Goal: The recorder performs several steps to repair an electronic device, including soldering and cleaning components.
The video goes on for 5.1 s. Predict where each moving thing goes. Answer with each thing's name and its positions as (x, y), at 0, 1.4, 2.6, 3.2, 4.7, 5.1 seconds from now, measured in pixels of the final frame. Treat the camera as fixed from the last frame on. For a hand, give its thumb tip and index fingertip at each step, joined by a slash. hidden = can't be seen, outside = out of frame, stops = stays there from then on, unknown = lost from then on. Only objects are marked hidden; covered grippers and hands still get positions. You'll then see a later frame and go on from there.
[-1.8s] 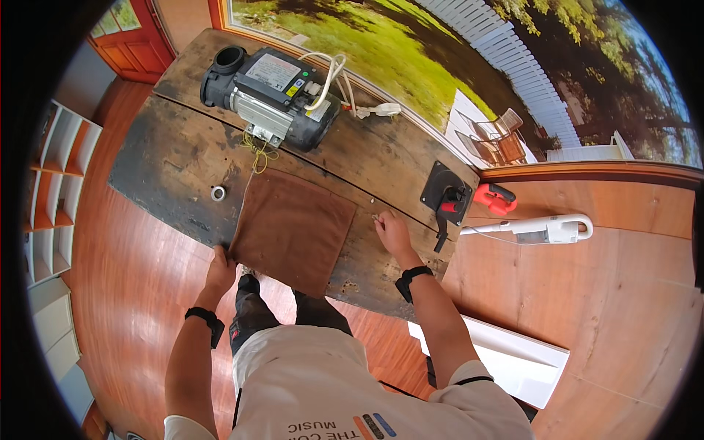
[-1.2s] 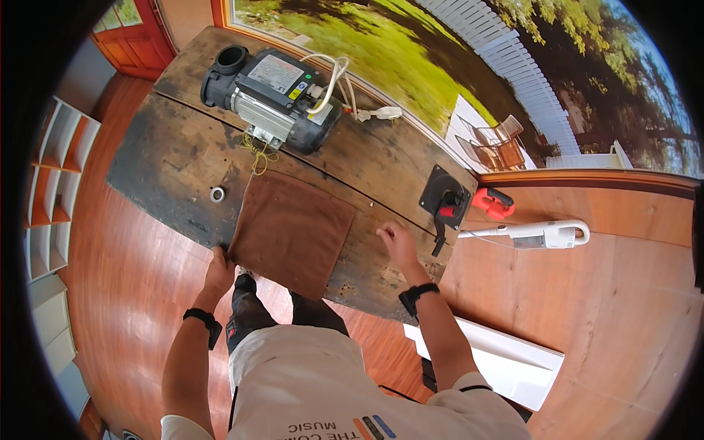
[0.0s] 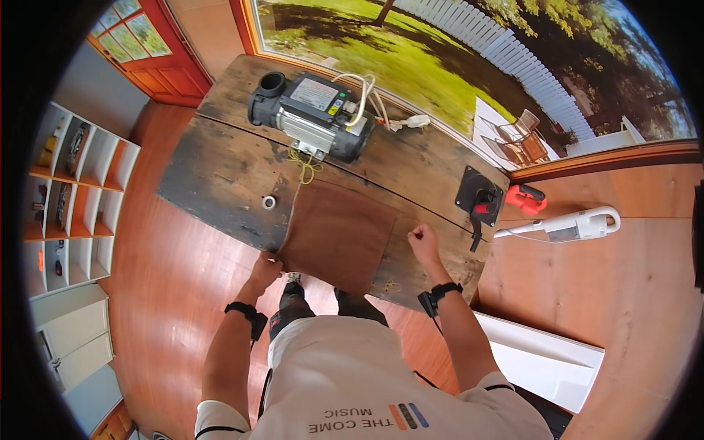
left hand: (280, 263)/(276, 259) (289, 258)/(289, 256) (283, 258)/(284, 260) (284, 260)/(285, 262) (328, 262)/(326, 255) (319, 243)/(320, 244)
right hand: (409, 233)/(414, 234) (378, 261)/(376, 263) (372, 260)/(370, 264) (377, 261)/(371, 256) (331, 269)/(337, 263) (335, 262)/(340, 260)

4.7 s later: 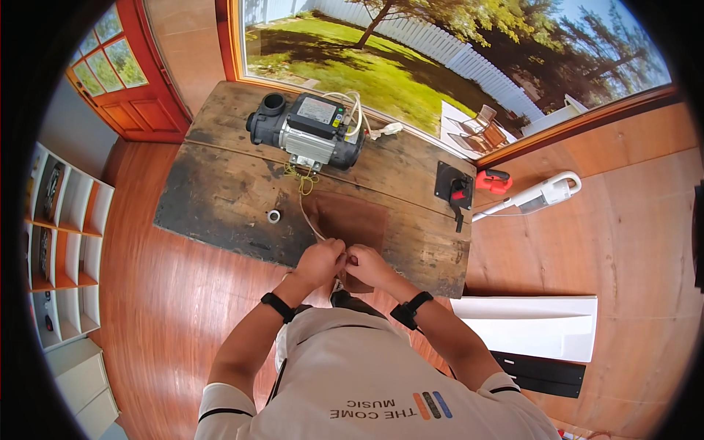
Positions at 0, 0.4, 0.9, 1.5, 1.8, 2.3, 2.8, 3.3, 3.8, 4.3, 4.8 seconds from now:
brown cloth: (350, 225) (352, 224) (353, 225) (357, 230) (381, 258) (388, 246) (368, 240) (367, 250) (379, 233) (378, 246) (414, 232)
strip of clear tape: hidden (333, 241) (342, 247) (330, 236) (281, 210) (279, 190) (324, 225) (342, 230) (352, 251) (351, 225) (351, 200)
left hand: (344, 258)/(341, 252) (331, 243)/(332, 244) (334, 239)/(337, 243) (298, 216)/(297, 218) (230, 190)/(229, 193) (213, 166)/(215, 169) (301, 197)/(297, 200) (349, 231)/(332, 218) (336, 252)/(330, 251) (273, 213)/(267, 218) (348, 198)/(350, 200)
right hand: (345, 266)/(350, 260) (349, 258)/(352, 255) (351, 255)/(353, 255) (369, 250)/(375, 259) (422, 251)/(424, 259) (437, 244)/(438, 248) (363, 233)/(367, 221) (352, 233)/(357, 233) (373, 257)/(379, 254) (407, 233)/(413, 241) (482, 231)/(446, 213)

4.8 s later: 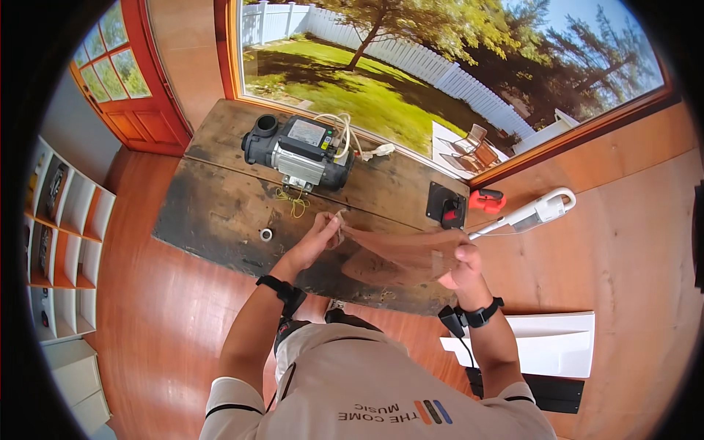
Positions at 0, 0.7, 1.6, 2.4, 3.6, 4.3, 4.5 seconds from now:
brown cloth: (398, 253) (367, 273) (352, 251) (348, 261) (346, 262) (349, 258) (355, 254)
strip of clear tape: (340, 221) (298, 239) (294, 262) (301, 270) (298, 286) (305, 279) (350, 284)
left hand: (337, 219)/(340, 221) (295, 237)/(292, 224) (299, 264)/(292, 261) (298, 264)/(295, 265) (302, 293)/(293, 284) (309, 280)/(302, 277) (347, 284)/(342, 281)
right hand: (464, 252)/(428, 235) (444, 271)/(426, 255) (358, 303)/(360, 293) (384, 283)/(380, 281) (336, 215)/(339, 214) (382, 246)/(379, 246) (384, 291)/(383, 292)

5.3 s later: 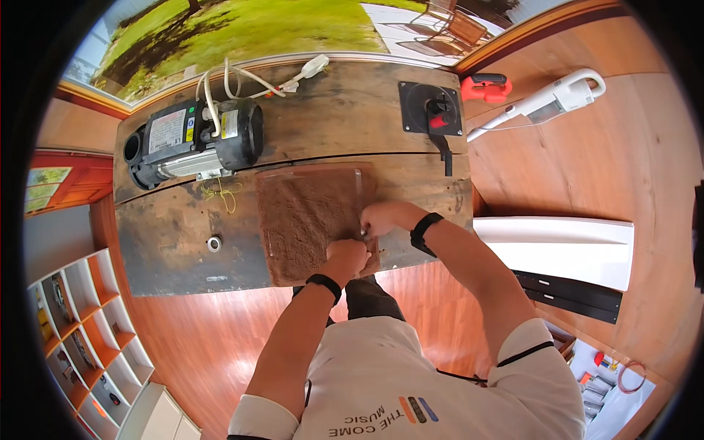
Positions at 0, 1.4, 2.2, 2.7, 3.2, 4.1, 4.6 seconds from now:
strip of clear tape: (364, 234) (331, 273) hidden hidden hidden hidden hidden
left hand: (369, 254)/(356, 258) (310, 261)/(329, 266) (298, 272)/(299, 260) (311, 271)/(308, 269) (335, 298)/(340, 292) (280, 274)/(279, 272) (274, 256)/(271, 251)
right hand: (371, 234)/(373, 229) (340, 265)/(341, 260) (341, 260)/(338, 263) (322, 260)/(317, 266) (332, 251)/(328, 248) (341, 254)/(338, 257) (298, 262)/(288, 258)

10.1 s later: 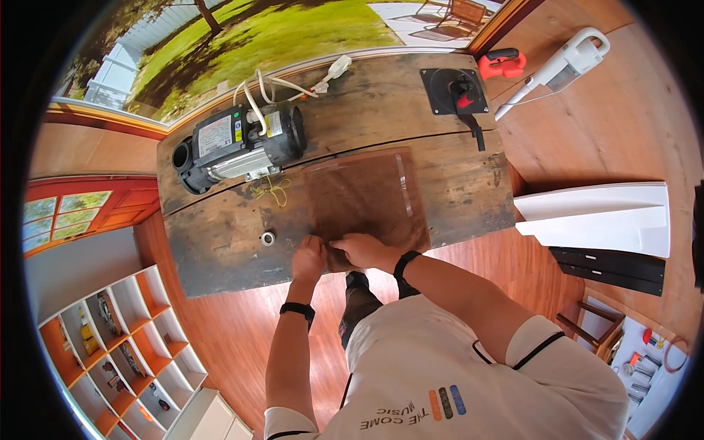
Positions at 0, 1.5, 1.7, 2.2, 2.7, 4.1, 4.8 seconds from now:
left hand: (321, 246)/(319, 242) (314, 237)/(311, 235) (318, 240)/(314, 234) (285, 217)/(284, 217) (283, 256)/(283, 253) (308, 303)/(300, 296) (319, 302)/(310, 299)
right hand: (348, 250)/(333, 245) (346, 250)/(333, 245) (347, 250)/(332, 244) (348, 249)/(332, 245) (349, 234)/(347, 239) (317, 288)/(304, 284) (320, 301)/(308, 292)

